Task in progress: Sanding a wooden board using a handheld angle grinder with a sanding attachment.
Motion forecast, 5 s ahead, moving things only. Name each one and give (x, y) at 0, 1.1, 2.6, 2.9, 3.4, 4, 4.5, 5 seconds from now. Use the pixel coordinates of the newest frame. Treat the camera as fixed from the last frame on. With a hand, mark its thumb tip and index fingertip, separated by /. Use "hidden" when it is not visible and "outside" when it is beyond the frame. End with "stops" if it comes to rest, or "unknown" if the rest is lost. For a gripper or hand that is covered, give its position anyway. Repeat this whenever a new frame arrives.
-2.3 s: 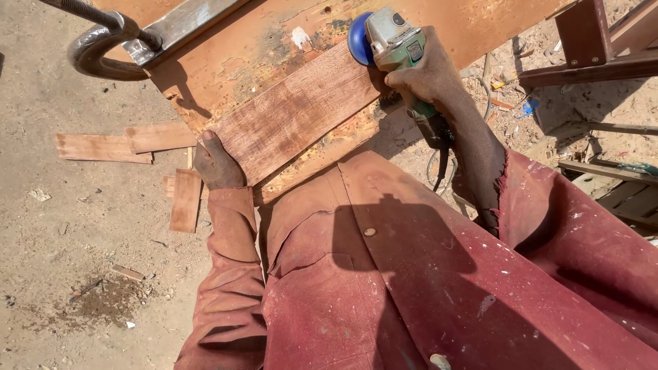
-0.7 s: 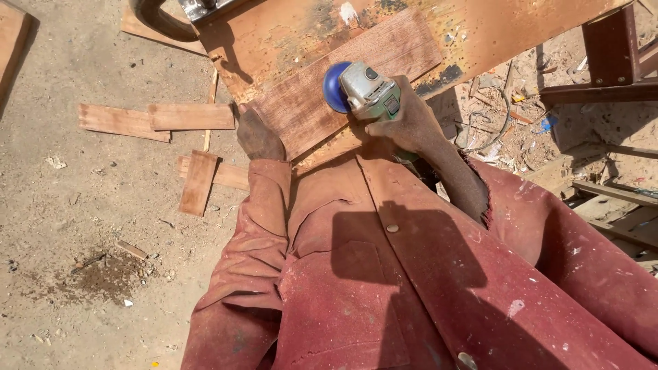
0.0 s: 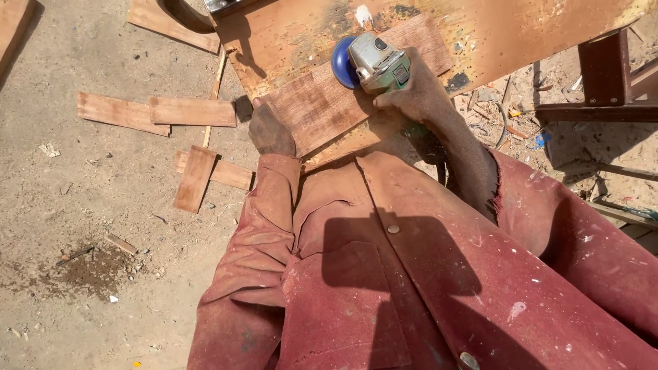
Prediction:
angle grinder with blue sanding disc: (385, 70) (401, 117) (488, 64) (554, 101) (489, 109) (526, 45) (516, 25) (459, 55)
curved wooden board: (347, 86) (355, 83) (355, 83) (373, 74) (386, 83) (382, 84) (370, 96) (368, 112)
left hand: (256, 102)/(276, 105) (258, 94)/(274, 97) (264, 94)/(272, 103) (335, 151)/(285, 81) (348, 174)/(307, 119) (343, 182)/(317, 142) (326, 186)/(318, 156) (313, 187)/(325, 187)
right hand: (376, 101)/(394, 61) (393, 146)/(411, 107) (469, 89)/(498, 58) (531, 113)/(560, 95) (483, 145)/(500, 87) (502, 83)/(523, 26) (504, 66)/(518, 7) (465, 100)/(465, 34)

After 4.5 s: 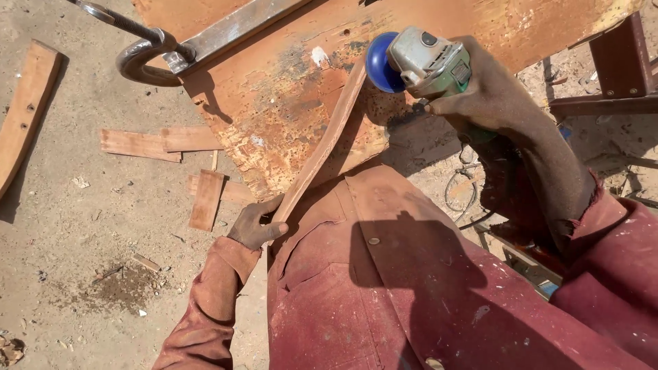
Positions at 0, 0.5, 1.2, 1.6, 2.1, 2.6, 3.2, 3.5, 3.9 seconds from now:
angle grinder with blue sanding disc: (438, 74) (387, 106) (387, 123) (335, 167) (315, 173) (429, 77) (402, 136) (353, 126) (444, 103)
curved wooden board: (329, 136) (324, 153) (291, 133) (290, 125) (286, 119) (285, 123) (300, 150) (289, 162) (295, 151)
left hand: (288, 226)/(288, 193) (271, 231)/(291, 226) (227, 176)/(223, 171) (229, 177)/(229, 172) (235, 178)/(237, 175) (233, 181)/(242, 183) (293, 243)/(282, 204) (286, 252)/(292, 215) (284, 215)/(276, 206)
right hand: (431, 113)/(440, 56) (396, 147)/(391, 85) (373, 156)/(389, 107) (348, 197)/(340, 143) (333, 200)/(324, 143) (408, 103)/(433, 57) (390, 178)/(411, 115) (358, 161)/(356, 99) (422, 124)/(449, 87)

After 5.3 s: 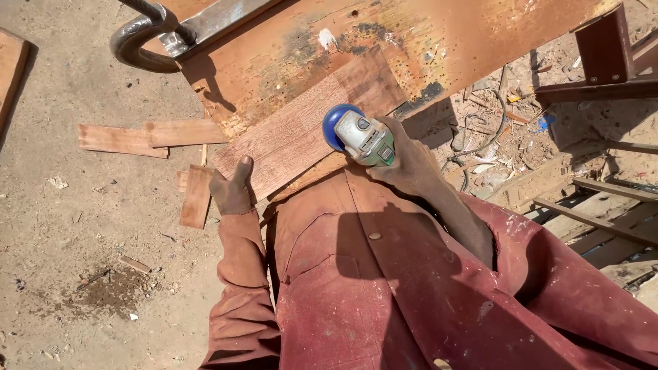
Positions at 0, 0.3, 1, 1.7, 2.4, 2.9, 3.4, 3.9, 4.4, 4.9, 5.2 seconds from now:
angle grinder with blue sanding disc: (368, 142) (420, 121) (374, 138) (405, 91) (381, 75) (399, 79) (421, 109) (431, 113) (462, 111) (417, 136) (469, 89)
curved wooden board: (308, 123) (307, 122) (312, 122) (310, 123) (312, 125) (310, 122) (311, 117) (326, 116) (336, 117) (331, 125) (326, 132)
left hand: (245, 164)/(228, 161) (251, 155)/(228, 146) (252, 158)/(225, 149) (251, 157)/(217, 156) (251, 156)/(215, 157) (251, 153)/(206, 142) (253, 156)/(218, 149) (292, 195)/(240, 138) (285, 206)/(254, 145) (278, 225)/(258, 165) (274, 235)/(260, 183)
right hand: (374, 171)/(383, 121) (400, 150)/(427, 112) (380, 165)/(392, 124) (395, 122)/(415, 82) (380, 107)/(399, 60) (393, 112)/(412, 71) (407, 143)/(429, 105) (419, 143)/(438, 106) (447, 142)/(466, 99) (422, 172)/(430, 112) (450, 127)/(471, 71)

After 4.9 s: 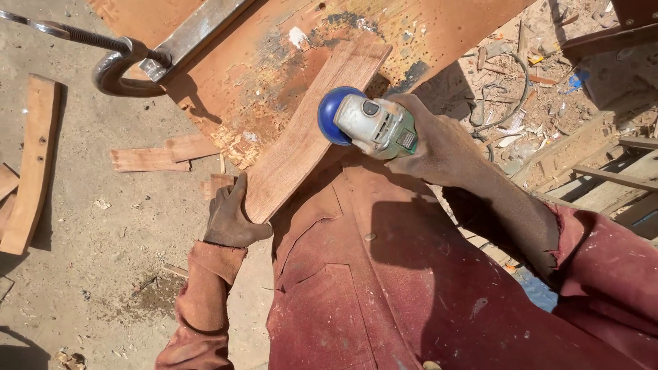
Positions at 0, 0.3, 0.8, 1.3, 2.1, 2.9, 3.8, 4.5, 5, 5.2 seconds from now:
angle grinder with blue sanding disc: (378, 127) (423, 72) (403, 70) (322, 124) (316, 141) (320, 81) (361, 86) (330, 126) (377, 113) (336, 149)
curved wooden board: (308, 125) (307, 132) (303, 145) (292, 139) (277, 130) (278, 132) (281, 126) (273, 129) (276, 130) (286, 129)
left hand: (267, 230)/(244, 174) (266, 239)/(250, 190) (262, 247)/(265, 202) (257, 241)/(275, 222) (181, 148)/(196, 166) (181, 149)/(197, 160) (178, 146)/(195, 158) (177, 142)/(195, 157) (236, 202)/(194, 150) (239, 211)/(203, 153)
right hand: (387, 164)/(390, 101) (409, 114)/(425, 52) (395, 116)/(404, 53) (341, 160)/(332, 98) (330, 171)/(327, 120) (322, 116)/(336, 72) (355, 122)/(374, 83) (336, 157)/(346, 115) (364, 146)/(384, 104) (342, 181)/(347, 133)

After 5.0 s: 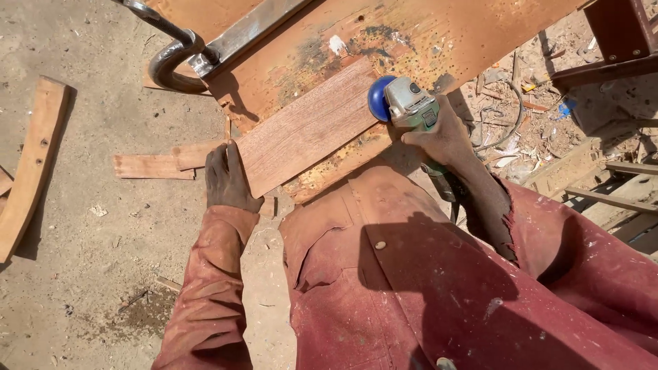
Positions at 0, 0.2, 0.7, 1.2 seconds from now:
angle grinder with blue sanding disc: (415, 111) (376, 143) (445, 101) (444, 71)
curved wooden board: (308, 127) (318, 127) (325, 130) (325, 124)
left hand: (263, 198)/(229, 142) (266, 207)/(236, 146) (284, 228)/(259, 170) (302, 229)/(295, 183)
right hand: (402, 141)/(421, 104) (381, 173)/(387, 129) (433, 139)/(445, 88) (435, 116)/(446, 58)

